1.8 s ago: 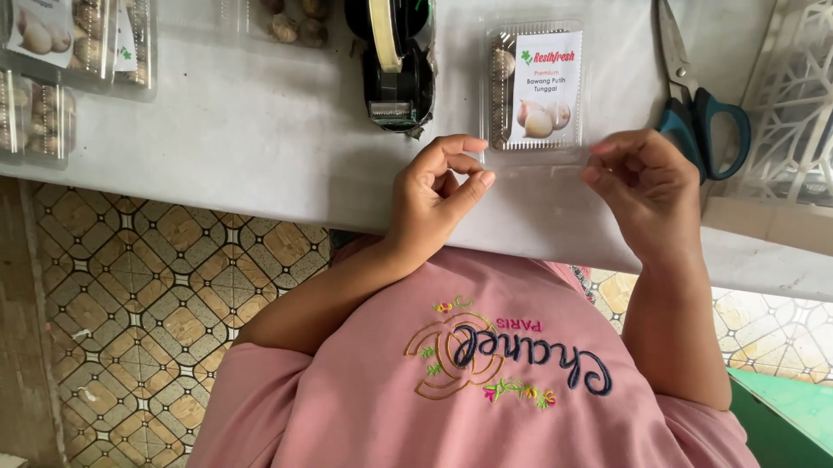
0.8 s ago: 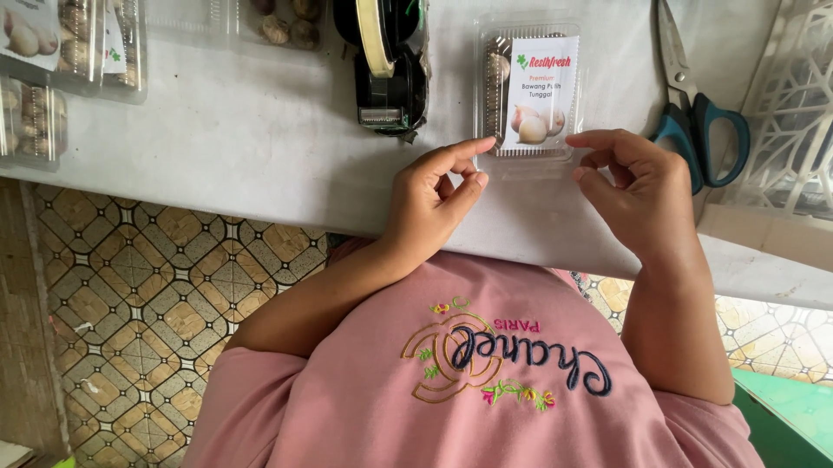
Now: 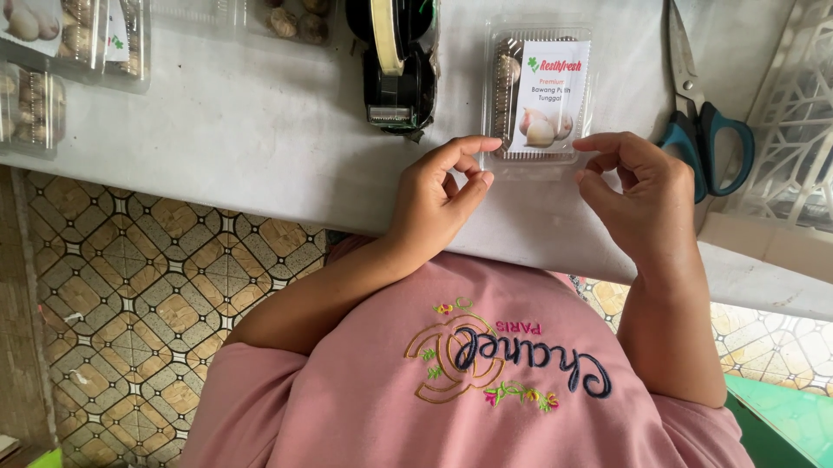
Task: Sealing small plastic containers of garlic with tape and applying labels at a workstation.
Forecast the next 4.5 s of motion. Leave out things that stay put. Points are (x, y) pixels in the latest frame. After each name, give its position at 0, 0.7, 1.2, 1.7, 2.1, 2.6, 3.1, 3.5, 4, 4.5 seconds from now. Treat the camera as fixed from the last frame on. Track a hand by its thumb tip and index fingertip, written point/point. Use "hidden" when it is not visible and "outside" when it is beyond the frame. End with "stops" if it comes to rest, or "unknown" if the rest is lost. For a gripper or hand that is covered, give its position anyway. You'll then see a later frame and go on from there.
strip of clear tape: (535, 174) (534, 172) (533, 172) (532, 172) (530, 171) (553, 167) (556, 165) (559, 166) hidden hidden
left hand: (487, 175)/(495, 146) (487, 175)/(495, 146) (486, 174)/(496, 147) (484, 175)/(495, 146) (483, 176)/(485, 144) (541, 179)/(561, 123) (542, 150)/(576, 129) stops
right hand: (590, 175)/(579, 152) (590, 172)/(580, 150) (588, 173)/(579, 149) (586, 174)/(578, 152) (584, 176)/(581, 154) (585, 172)/(583, 150) (589, 168)/(586, 158) (597, 171)/(586, 170) (604, 161)/(588, 170) (574, 171)/(573, 174)

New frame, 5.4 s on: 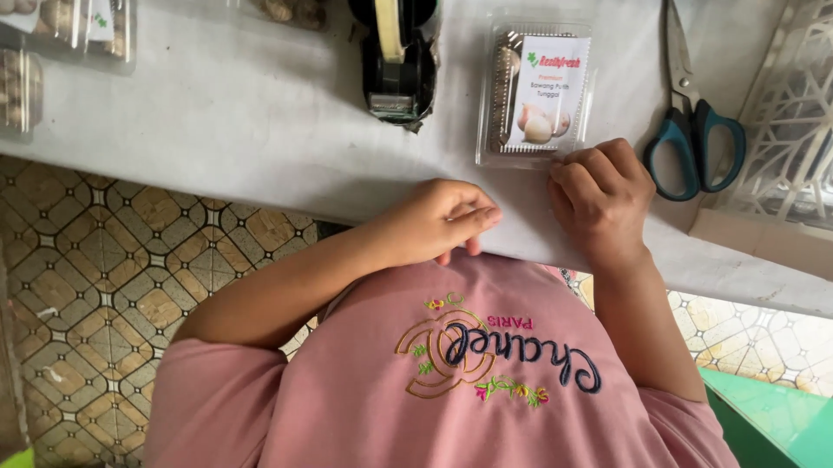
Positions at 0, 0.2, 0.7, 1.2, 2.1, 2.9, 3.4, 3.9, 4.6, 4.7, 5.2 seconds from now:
clear labeled garlic container: (538, 94) (537, 100) (535, 99) (548, 122) (533, 95) (539, 99) stops
left hand: (497, 217)/(497, 226) (487, 164)/(495, 183) (484, 165)/(486, 187) (487, 175)/(449, 158) (492, 138)/(517, 119) (391, 125)/(373, 94) (388, 124)/(369, 100) (387, 121)/(371, 97) (396, 138)/(397, 126) stops
right hand: (563, 155)/(560, 176) (566, 161)/(562, 183) (585, 174)/(580, 185) (667, 119)/(645, 116) (625, 138)/(601, 150) (412, 111)/(408, 103) (389, 96)/(388, 105) (390, 230)/(390, 236) (405, 212)/(402, 209) stops

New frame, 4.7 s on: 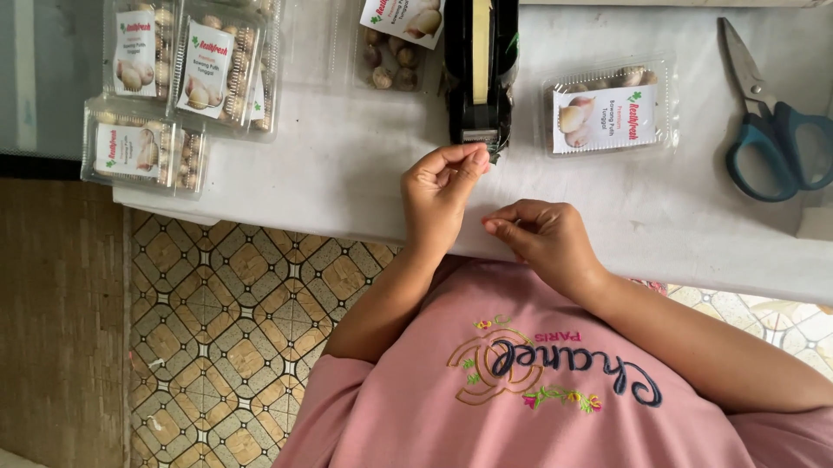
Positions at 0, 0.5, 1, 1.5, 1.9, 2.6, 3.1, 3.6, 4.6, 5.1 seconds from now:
strip of clear tape: (484, 190) (485, 191) (472, 204) (472, 203) (480, 209) (479, 202) (478, 200) (552, 215) (606, 182) (610, 182)
left hand: (483, 152)/(483, 145) (484, 154)/(482, 145) (448, 151)/(480, 149) (478, 149)/(480, 146) (472, 162)/(471, 157) (440, 184)/(424, 178) (412, 192)/(407, 193) (491, 215)/(478, 214) (544, 181)/(538, 157) (547, 187)/(528, 130)
right hand: (493, 225)/(489, 223) (495, 222)/(489, 217) (473, 251)/(469, 253) (474, 261)/(469, 257) (493, 252)/(490, 252) (527, 217)/(514, 214) (536, 205)/(537, 207) (614, 218)/(618, 221) (673, 182)/(672, 138) (679, 180)/(674, 139)

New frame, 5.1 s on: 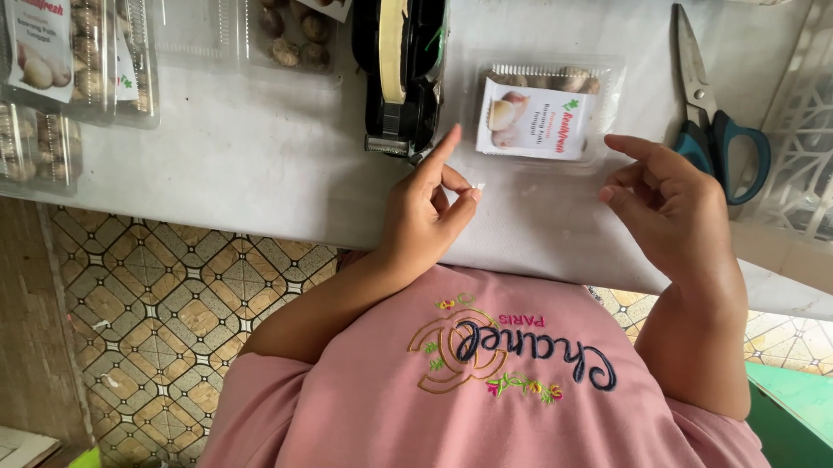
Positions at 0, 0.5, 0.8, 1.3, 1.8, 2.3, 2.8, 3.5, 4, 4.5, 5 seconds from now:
strip of clear tape: (541, 191) (542, 180) (540, 178) (538, 177) (537, 175) (536, 174) (537, 170) (548, 170) (574, 168) stops
left hand: (476, 193)/(455, 130) (475, 181)/(473, 169) (471, 181)/(469, 178) (469, 181)/(463, 182) (468, 180)/(466, 179) (468, 179)/(468, 176) (466, 176)/(474, 175) (491, 193)/(495, 191) (554, 173)/(595, 104) (546, 175)/(592, 104) (544, 174)/(591, 104)
right hand: (611, 191)/(611, 144) (612, 179)/(638, 151) (606, 177)/(634, 162) (609, 177)/(628, 169) (609, 177)/(626, 172) (608, 175)/(623, 170) (614, 178)/(599, 175) (610, 174)/(599, 171) (607, 180)/(621, 164) (615, 177)/(609, 169) (622, 183)/(613, 175)

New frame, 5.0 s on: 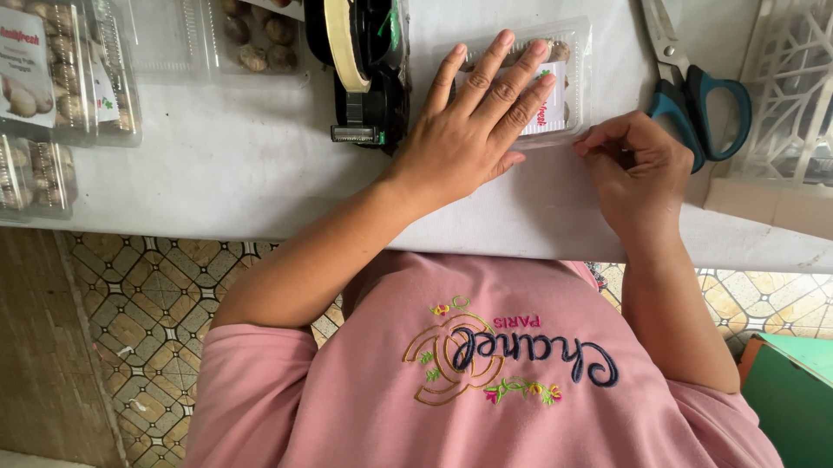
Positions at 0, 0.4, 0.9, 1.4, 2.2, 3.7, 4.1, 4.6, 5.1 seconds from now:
left hand: (520, 153)/(553, 76) (520, 149)/(550, 75) (521, 148)/(552, 75) (524, 147)/(551, 76) (511, 117)/(549, 75) (471, 183)/(488, 199) (455, 151)/(471, 164) (461, 145)/(473, 157) (480, 148)/(486, 164)
right hand: (599, 154)/(587, 146) (594, 139)/(607, 135) (593, 138)/(606, 128) (580, 137)/(572, 143) (583, 132)/(564, 144) (528, 139)/(543, 156) (533, 141)/(543, 163) (558, 147)/(562, 162) (569, 154)/(551, 163)

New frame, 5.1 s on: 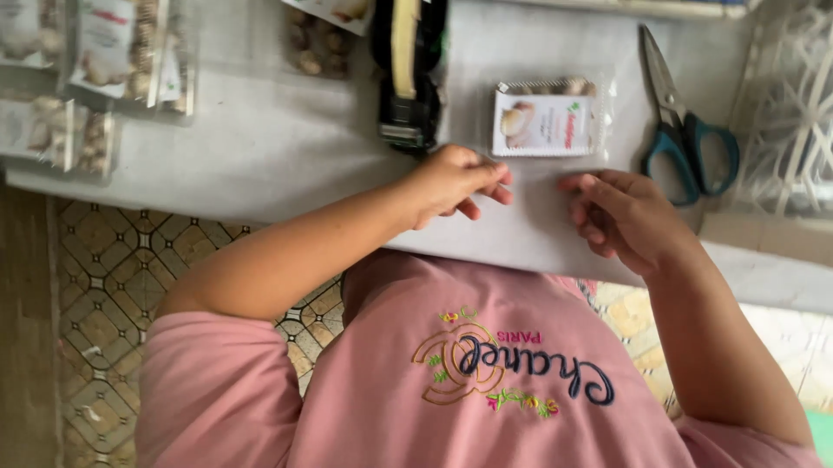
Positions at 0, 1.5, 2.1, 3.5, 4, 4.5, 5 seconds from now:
clear labeled garlic container: (548, 120) (501, 93) (214, 197) (151, 176) (154, 166) (149, 152) (149, 152)
left hand: (504, 167)/(506, 184) (369, 263)/(391, 251) (200, 281)/(213, 269) (177, 225)/(195, 215) (178, 216)/(198, 207) (180, 236)/(203, 247) (266, 183)/(287, 202)
right hand: (582, 180)/(565, 189) (577, 61)/(557, 67) (257, 180)/(265, 192) (363, 210)/(354, 215) (373, 211)/(364, 213) (377, 206)/(371, 207) (515, 228)/(504, 219)

